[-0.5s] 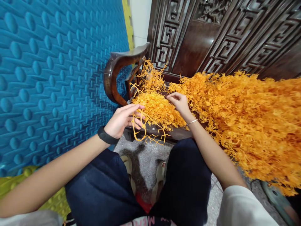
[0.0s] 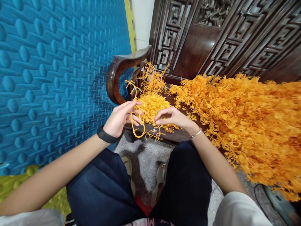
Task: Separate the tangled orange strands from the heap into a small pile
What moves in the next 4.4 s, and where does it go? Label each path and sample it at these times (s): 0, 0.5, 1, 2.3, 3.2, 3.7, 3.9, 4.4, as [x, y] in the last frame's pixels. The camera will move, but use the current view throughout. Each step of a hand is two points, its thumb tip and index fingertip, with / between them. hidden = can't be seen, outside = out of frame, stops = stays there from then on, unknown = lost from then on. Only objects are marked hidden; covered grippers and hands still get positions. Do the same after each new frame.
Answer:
bare orange plastic stem: [140, 123] [162, 45] [173, 52] hidden hidden hidden hidden hidden
orange plastic sprig with florets: hidden hidden hidden hidden hidden hidden [205, 77] [261, 55]
left hand: [138, 102]/[142, 104] [137, 103]/[139, 103] [132, 162]/[132, 159] [168, 160]/[171, 164] [184, 101]/[181, 95] [187, 82]/[184, 82] [187, 90]/[183, 78] [202, 89]/[197, 66]
right hand: [156, 124]/[155, 123] [173, 97]/[172, 99] [179, 66]/[179, 67] [186, 90]/[184, 87] [202, 91]/[200, 85] [192, 83]/[191, 85] [210, 73]/[203, 79] [265, 49]/[253, 49]

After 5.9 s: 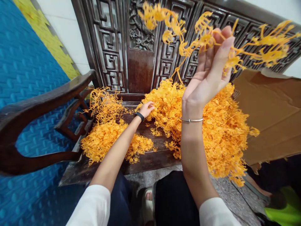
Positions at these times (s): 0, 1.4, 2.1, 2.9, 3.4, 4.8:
orange plastic sprig with florets: [209, 40] [219, 22] outside outside outside outside
left hand: [154, 108]/[156, 105] [159, 116]/[154, 106] [156, 119]/[149, 106] [113, 94]/[115, 104] [9, 153]/[94, 142] [92, 187]/[90, 177]

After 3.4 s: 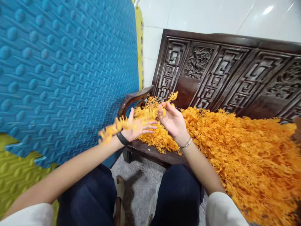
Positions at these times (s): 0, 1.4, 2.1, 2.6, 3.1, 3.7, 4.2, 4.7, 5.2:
orange plastic sprig with florets: [139, 117] [121, 149] [128, 139] [140, 143] [140, 145] [139, 142] [138, 142] [135, 142] [134, 141]
left hand: [134, 108]/[154, 119] [144, 142]/[141, 139] [143, 125]/[136, 137] [146, 127]/[143, 127] [151, 137]/[150, 138] [146, 129]/[146, 134] [146, 129]/[148, 132] [143, 130]/[144, 134] [142, 130]/[143, 133]
right hand: [166, 103]/[164, 104] [157, 129]/[153, 127] [152, 133]/[153, 132] [146, 135]/[148, 136] [152, 130]/[153, 132] [171, 120]/[172, 122] [161, 126]/[163, 126] [159, 130]/[158, 127] [155, 124]/[155, 121]

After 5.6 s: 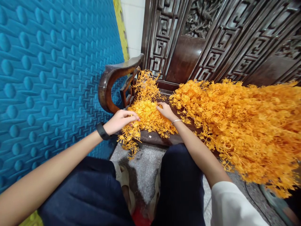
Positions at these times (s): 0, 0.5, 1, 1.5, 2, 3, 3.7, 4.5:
orange plastic sprig with florets: [130, 133] [134, 136] [140, 135] [138, 137] [140, 137] [141, 139] [139, 138] [136, 133]
left hand: [140, 118]/[141, 122] [145, 122]/[145, 124] [147, 127]/[144, 116] [151, 131]/[148, 123] [155, 125]/[151, 124] [147, 110]/[148, 115] [150, 115]/[152, 120] [144, 109]/[143, 112]
right hand: [157, 106]/[156, 104] [153, 102]/[151, 102] [146, 123]/[144, 113] [144, 128]/[144, 124] [149, 117]/[152, 115] [148, 106]/[152, 102] [157, 106]/[158, 104] [144, 113]/[149, 108]

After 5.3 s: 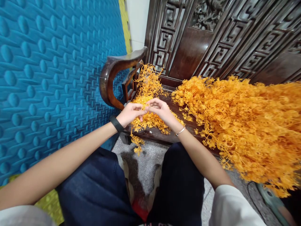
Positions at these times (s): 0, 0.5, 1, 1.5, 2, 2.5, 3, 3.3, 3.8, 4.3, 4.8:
left hand: [150, 112]/[146, 116] [150, 108]/[147, 111] [148, 106]/[144, 108] [147, 107]/[144, 109] [147, 104]/[145, 106] [148, 112]/[147, 113] [148, 109]/[148, 107] [150, 109]/[149, 107] [152, 110]/[149, 113] [150, 109]/[146, 112] [149, 106]/[148, 108]
right hand: [147, 108]/[148, 106] [151, 105]/[154, 99] [146, 107]/[148, 104] [150, 104]/[151, 102] [151, 99]/[151, 98] [169, 98]/[170, 97] [161, 102]/[159, 100] [149, 108]/[152, 107] [153, 102]/[157, 104] [174, 93]/[175, 96] [162, 102]/[165, 102]

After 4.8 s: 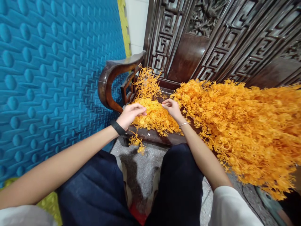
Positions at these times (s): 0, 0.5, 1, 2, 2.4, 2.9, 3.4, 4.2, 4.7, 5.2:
orange plastic sprig with florets: [137, 129] [137, 125] [142, 127] [139, 132] [139, 133] [134, 131] [128, 132] [133, 134] [137, 134] [136, 132]
left hand: [147, 109]/[146, 111] [142, 103]/[140, 106] [140, 96]/[141, 106] [154, 102]/[152, 105] [158, 110]/[154, 115] [142, 115]/[141, 116] [141, 112]/[138, 113] [148, 113]/[145, 115] stops
right hand: [161, 105]/[163, 104] [154, 103]/[150, 110] [147, 115]/[149, 109] [154, 95]/[156, 99] [175, 91]/[175, 95] [158, 103]/[161, 104] [144, 115]/[144, 117] [149, 116]/[148, 116] [151, 106]/[156, 108] [157, 104]/[161, 102]

